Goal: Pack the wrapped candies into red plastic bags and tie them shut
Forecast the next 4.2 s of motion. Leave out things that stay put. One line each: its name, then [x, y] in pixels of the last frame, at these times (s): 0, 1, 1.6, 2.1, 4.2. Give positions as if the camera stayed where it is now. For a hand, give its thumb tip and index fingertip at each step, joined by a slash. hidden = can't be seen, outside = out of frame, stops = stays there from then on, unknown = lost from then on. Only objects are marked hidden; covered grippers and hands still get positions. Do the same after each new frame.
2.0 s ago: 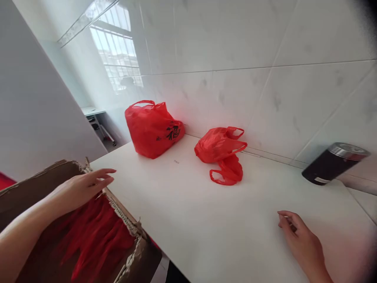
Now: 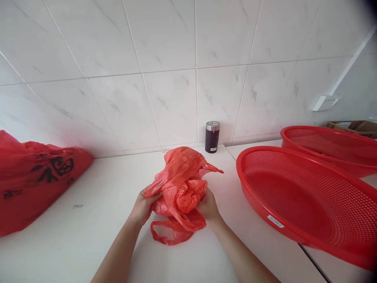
translucent red plastic bag: [180, 169] [114, 169] stops
large bundle of red plastic bags: [188, 196] [178, 173] [174, 179] [151, 170] [168, 199]
small bunch of red plastic bags: hidden [212, 165] [219, 172] stops
flat red plastic bag: [174, 230] [174, 230] [174, 230] [182, 257] [200, 231]
right hand: [188, 197]/[189, 187] [206, 177]/[201, 173] [186, 200]/[183, 191] [174, 236]/[172, 201] [167, 234]/[168, 200]

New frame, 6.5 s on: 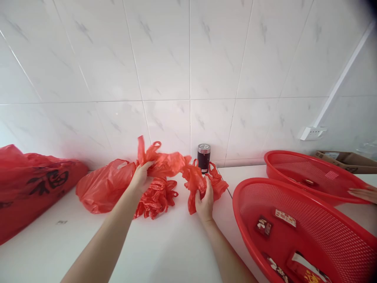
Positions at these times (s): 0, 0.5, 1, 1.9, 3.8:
small bunch of red plastic bags: [191, 175] [193, 197] [182, 155] [182, 181] [177, 182]
red plastic bag with handles: hidden hidden [198, 181] [206, 172] [150, 274]
left hand: [157, 163]/[161, 161] [191, 181]/[189, 177] [185, 162]/[185, 153] [177, 192]/[189, 177] unknown

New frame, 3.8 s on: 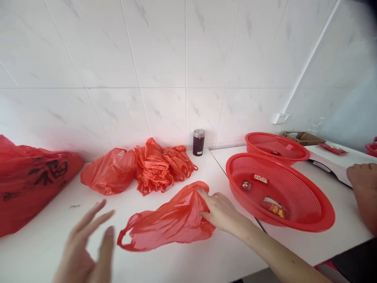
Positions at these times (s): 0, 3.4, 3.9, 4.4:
red plastic bag with handles: [174, 220] hidden hidden [185, 233]
small dark red wrapped candy: [247, 186] [250, 198] [221, 204] [178, 214]
pale patterned wrapped candy: [260, 178] [243, 184] [235, 176] [186, 228]
right hand: [202, 213]/[195, 190] [256, 204]/[242, 187] [235, 183]/[229, 177] [199, 219]/[188, 197]

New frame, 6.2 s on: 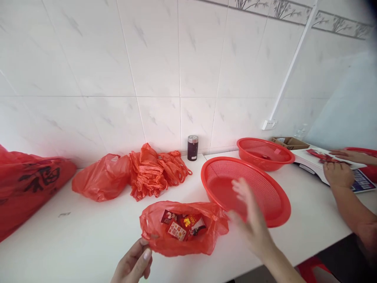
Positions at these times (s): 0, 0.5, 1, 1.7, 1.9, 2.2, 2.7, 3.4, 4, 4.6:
red plastic bag with handles: hidden [180, 228] [162, 215] [151, 234] [146, 247] [154, 232] [148, 242] [149, 229] [168, 223] [166, 224]
right hand: [229, 208]/[237, 182] [219, 202]/[221, 208] [200, 156]/[202, 161] [146, 189]/[159, 185] unknown

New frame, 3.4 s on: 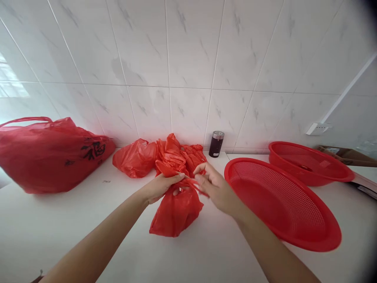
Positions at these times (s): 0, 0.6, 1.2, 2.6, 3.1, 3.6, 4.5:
red plastic bag with handles: [176, 211] [190, 211] [188, 211] [180, 212] [182, 209] [181, 208] [174, 213]
left hand: [186, 175]/[188, 185] [186, 185]/[195, 178] [184, 188]/[189, 181] [168, 195]/[171, 201] [168, 196]/[170, 199] [165, 195]/[168, 194] [142, 185]/[140, 191]
right hand: [196, 177]/[196, 180] [194, 177]/[190, 176] [203, 177]/[201, 177] [200, 205]/[188, 199] [196, 200]/[191, 198] [195, 202]/[197, 202] [195, 201]/[207, 206]

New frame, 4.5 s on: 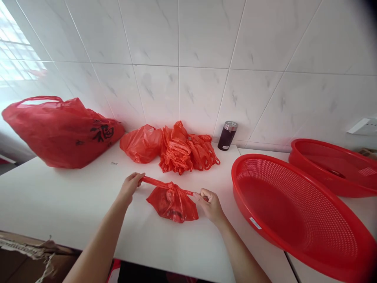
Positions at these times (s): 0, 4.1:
left hand: [144, 171]/[142, 177] [185, 153]/[184, 144]

